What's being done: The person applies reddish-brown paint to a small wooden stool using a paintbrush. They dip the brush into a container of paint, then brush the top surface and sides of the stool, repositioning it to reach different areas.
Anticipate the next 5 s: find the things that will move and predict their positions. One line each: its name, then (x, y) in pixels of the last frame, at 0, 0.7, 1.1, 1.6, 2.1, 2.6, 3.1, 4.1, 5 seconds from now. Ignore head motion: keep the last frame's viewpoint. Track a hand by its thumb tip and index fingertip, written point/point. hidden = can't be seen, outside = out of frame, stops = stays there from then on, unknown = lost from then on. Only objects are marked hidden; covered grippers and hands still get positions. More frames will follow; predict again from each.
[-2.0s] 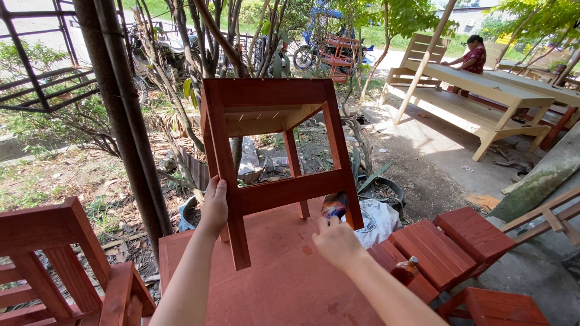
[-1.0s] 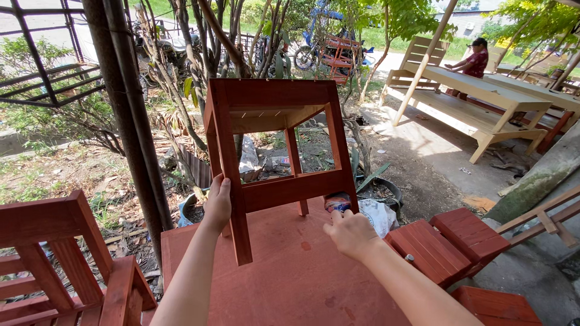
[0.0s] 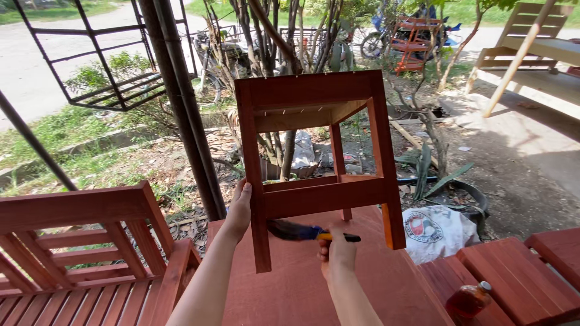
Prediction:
small reddish-brown wooden stool: (315, 161) (319, 159) (318, 158) (318, 159) (317, 161) (323, 175) (332, 205) (336, 225) (336, 225)
blue and yellow paintbrush: (311, 234) (300, 245) (313, 233) (315, 255) (312, 271) (376, 230) (338, 236) (304, 321) outside
left hand: (247, 183)/(253, 177) (240, 183)/(249, 177) (240, 183)/(247, 177) (243, 181)/(251, 175) (244, 184)/(250, 177) (243, 175)/(250, 176) (255, 241)/(254, 235) outside/(245, 321) outside
right hand: (330, 223)/(326, 230) (319, 238)/(316, 244) (336, 225)/(332, 232) (335, 242)/(333, 250) (326, 250)/(326, 260) (411, 210)/(401, 221) (360, 212)/(352, 222) (317, 292)/(318, 307) outside

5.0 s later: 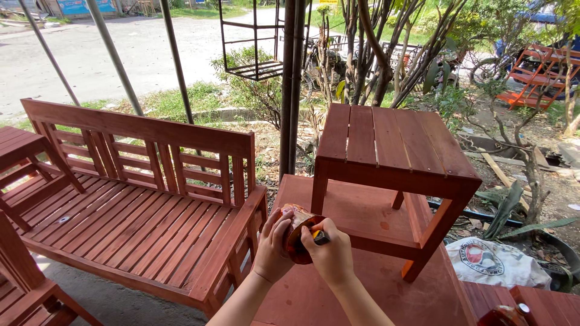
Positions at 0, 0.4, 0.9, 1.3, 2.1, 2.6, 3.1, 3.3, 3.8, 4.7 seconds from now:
blue and yellow paintbrush: (313, 235) (315, 233) (325, 243) (328, 264) (351, 229) (355, 231) (356, 205) (358, 207) (342, 229) (339, 235)
orange plastic paint cup: (298, 237) (300, 238) (290, 247) (287, 265) (290, 269) stops
left hand: (301, 241)/(289, 218) (307, 251)/(289, 220) (302, 272)/(279, 240) (297, 292)/(271, 257) (269, 238)/(269, 215) (267, 242)/(268, 218) (266, 238)/(266, 217) (268, 237)/(267, 215) (269, 240)/(270, 218) (274, 231)/(274, 208)
right hand: (304, 229)/(315, 233) (308, 229)/(316, 232) (336, 234)/(336, 242) (348, 254)/(343, 262) (368, 232)/(365, 235) (371, 229)/(369, 233) (374, 205)/(368, 208) (376, 211)/(371, 213) (347, 225)/(348, 229) (326, 241)/(330, 237)

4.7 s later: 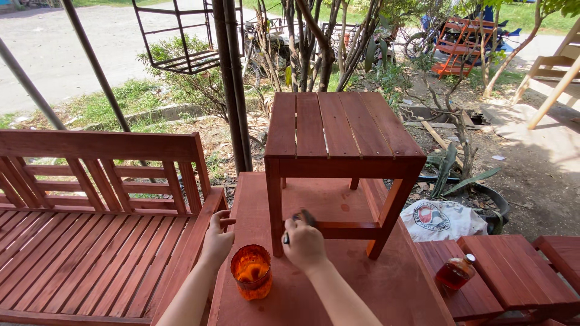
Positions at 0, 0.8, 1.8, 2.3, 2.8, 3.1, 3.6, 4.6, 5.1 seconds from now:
blue and yellow paintbrush: (299, 225) (368, 216) (373, 230) (380, 214) (386, 214) (372, 236) (381, 205) (355, 210) (383, 228)
left hand: (232, 233)/(229, 210) (242, 226)/(241, 201) (241, 227)/(242, 204) (248, 226)/(249, 202) (246, 227)/(247, 202) (240, 232)/(240, 209) (250, 217)/(251, 192) (241, 215)/(241, 193) (280, 200)/(276, 188)
right hand: (287, 233)/(290, 229) (362, 226)/(364, 219) (355, 244)/(354, 240) (367, 231)/(366, 221) (366, 235)/(369, 234) (357, 253)/(356, 246) (362, 227)/(361, 221) (369, 205)/(368, 207) (408, 225)/(401, 229)

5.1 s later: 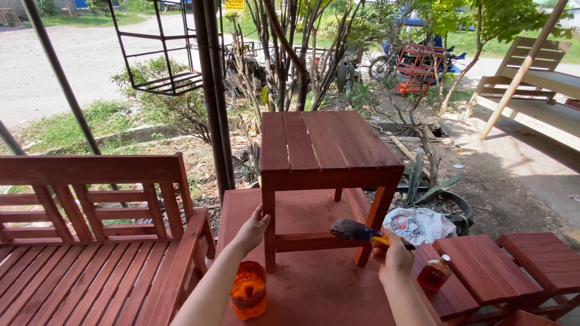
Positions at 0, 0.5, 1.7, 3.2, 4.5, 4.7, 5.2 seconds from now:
small reddish-brown wooden stool: (324, 183) (336, 184) (339, 180) stops
blue and yellow paintbrush: (367, 235) (373, 232) (311, 245) (303, 283) (315, 231) (327, 215) (316, 282)
left hand: (269, 215)/(264, 203) (280, 225)/(277, 219) (233, 223)/(240, 223) (235, 231)/(241, 232) (241, 223)/(245, 223) (242, 224)/(247, 224) (242, 231)/(248, 231)
right hand: (389, 230)/(384, 234) (394, 229)/(389, 232) (312, 258)/(318, 264) (305, 290)/(310, 295) (321, 236)/(325, 238) (335, 226)/(342, 229) (321, 282)/(325, 289)

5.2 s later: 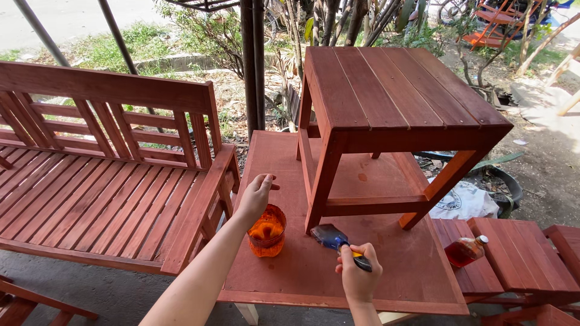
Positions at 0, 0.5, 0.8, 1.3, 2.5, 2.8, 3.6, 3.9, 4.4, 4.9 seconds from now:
small reddish-brown wooden stool: (390, 136) (390, 136) (390, 136) (392, 139) (377, 106) (376, 104) (376, 103) (376, 103) (378, 110) (386, 141)
blue and yellow paintbrush: (340, 244) (323, 234) (337, 229) (354, 240) (334, 217) (350, 212) (339, 217) (347, 222) (357, 219) (400, 202)
left hand: (269, 177)/(275, 178) (258, 178)/(263, 180) (283, 180)/(285, 177) (320, 186)/(323, 179) (312, 76)/(334, 101) (313, 73)/(335, 99) (313, 73)/(334, 97) (312, 73)/(333, 99) (312, 82)/(334, 109) (319, 153)/(335, 158)
right hand: (346, 245)/(349, 252) (327, 231)/(329, 237) (344, 227)/(347, 235) (359, 237)/(361, 245) (335, 229)/(341, 234) (354, 215)/(357, 220) (342, 226)/(348, 231) (351, 229)/(357, 232) (361, 219)/(367, 221) (417, 215)/(421, 209)

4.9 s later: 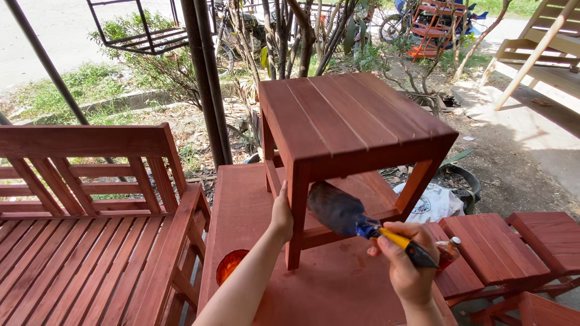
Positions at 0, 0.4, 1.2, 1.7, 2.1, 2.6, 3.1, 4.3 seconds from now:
blue and yellow paintbrush: (367, 226) (336, 223) (442, 183) (336, 254) (348, 233) (344, 232) (352, 234) (312, 273)
left hand: (284, 182)/(301, 184) (274, 176)/(291, 179) (251, 166)/(267, 167) (222, 179)/(236, 178) (236, 189)/(248, 188) (233, 190)/(244, 189) (229, 193)/(243, 192) (230, 199)/(243, 196)
right hand: (385, 237)/(387, 230) (348, 241)/(352, 235) (438, 197)/(442, 200) (340, 261)/(341, 257) (356, 236)/(356, 235) (339, 246)/(339, 239) (364, 233)/(363, 232) (318, 288)/(322, 285)

